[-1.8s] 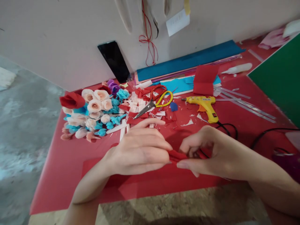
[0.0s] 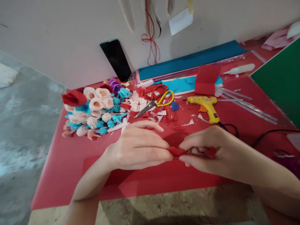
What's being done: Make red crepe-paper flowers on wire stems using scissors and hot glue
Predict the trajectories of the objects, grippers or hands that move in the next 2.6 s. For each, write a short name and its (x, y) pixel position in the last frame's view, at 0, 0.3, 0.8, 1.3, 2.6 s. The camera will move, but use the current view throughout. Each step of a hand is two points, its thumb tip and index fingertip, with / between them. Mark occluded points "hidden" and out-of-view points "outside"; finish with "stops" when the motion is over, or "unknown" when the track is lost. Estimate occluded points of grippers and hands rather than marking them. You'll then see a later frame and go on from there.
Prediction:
red crepe-paper flower on wire stem: (177, 151) (176, 150) (165, 143) (160, 141) (161, 133)
yellow hot glue gun: (205, 104) (205, 104) (205, 104) (206, 103) (231, 102)
left hand: (169, 161)/(168, 156) (169, 161)/(168, 155) (157, 149)/(159, 149) (154, 150)/(153, 149) (154, 140)/(155, 140)
right hand: (179, 159)/(181, 163) (179, 160)/(181, 160) (223, 105)/(224, 106) (208, 106)/(209, 103) (212, 126)/(212, 117)

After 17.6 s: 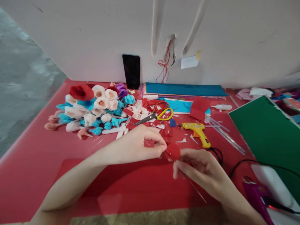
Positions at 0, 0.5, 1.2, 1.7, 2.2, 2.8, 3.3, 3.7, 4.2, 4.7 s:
red crepe-paper flower on wire stem: (173, 152) (172, 149) (181, 149) (182, 150) (182, 148) (183, 147) (180, 148) (186, 144) (183, 146) (182, 147)
left hand: (164, 148)/(159, 158) (161, 146)/(160, 156) (177, 156)/(180, 155) (178, 159)/(179, 158) (175, 154)/(175, 155) (174, 150)/(173, 151) (174, 149)/(174, 149) (175, 149)/(178, 148) (179, 152)/(185, 152) (180, 152)/(181, 152)
right hand: (174, 162)/(179, 177) (175, 160)/(178, 172) (181, 166)/(189, 176) (181, 168)/(187, 178) (182, 162)/(189, 175) (181, 160)/(190, 168) (185, 155)/(185, 160) (185, 156)/(189, 165) (183, 157)/(184, 168) (182, 158)/(183, 169)

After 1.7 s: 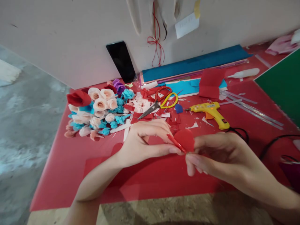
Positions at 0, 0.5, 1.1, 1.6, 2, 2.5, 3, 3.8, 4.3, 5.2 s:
red crepe-paper flower on wire stem: (183, 141) (183, 138) (186, 137) (182, 138) (188, 133) (184, 136) (183, 137) (180, 136) (177, 136) (172, 135)
left hand: (179, 153)/(179, 152) (176, 146)/(175, 149) (175, 142)/(173, 143) (174, 141)/(174, 141) (175, 140)/(179, 139) (179, 144)/(186, 144) (179, 144)/(181, 144) (180, 144)/(177, 141) (178, 144)/(180, 143) (182, 143)/(168, 143)
right hand: (184, 162)/(192, 174) (185, 156)/(194, 171) (185, 152)/(196, 161) (189, 146)/(189, 153) (190, 147)/(194, 158) (186, 149)/(189, 161) (185, 150)/(187, 163) (183, 152)/(182, 161) (182, 151)/(180, 162) (178, 152)/(178, 162)

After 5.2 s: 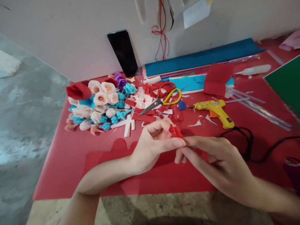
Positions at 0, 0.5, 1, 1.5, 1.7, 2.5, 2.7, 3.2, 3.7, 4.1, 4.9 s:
red crepe-paper flower on wire stem: (176, 133) (180, 131) (179, 132) (180, 131) (189, 127) (215, 108) (215, 107) (216, 107) (218, 108) (202, 116) (179, 141)
left hand: (188, 142)/(172, 141) (182, 142)/(185, 141) (185, 143)/(182, 142) (185, 144)/(183, 142) (187, 148)/(189, 132) (182, 144)/(190, 146) (184, 145)/(188, 146) (189, 154)/(183, 148) (181, 127)/(193, 127) (176, 121)/(181, 119) (183, 149)/(186, 145)
right hand: (182, 151)/(182, 161) (187, 153)/(185, 161) (184, 153)/(186, 164) (187, 145)/(189, 157) (193, 142)/(193, 146) (214, 127)/(212, 126) (214, 127)/(211, 128) (216, 128)/(213, 128) (219, 127)/(216, 131) (208, 131)/(207, 145) (195, 145)/(187, 149)

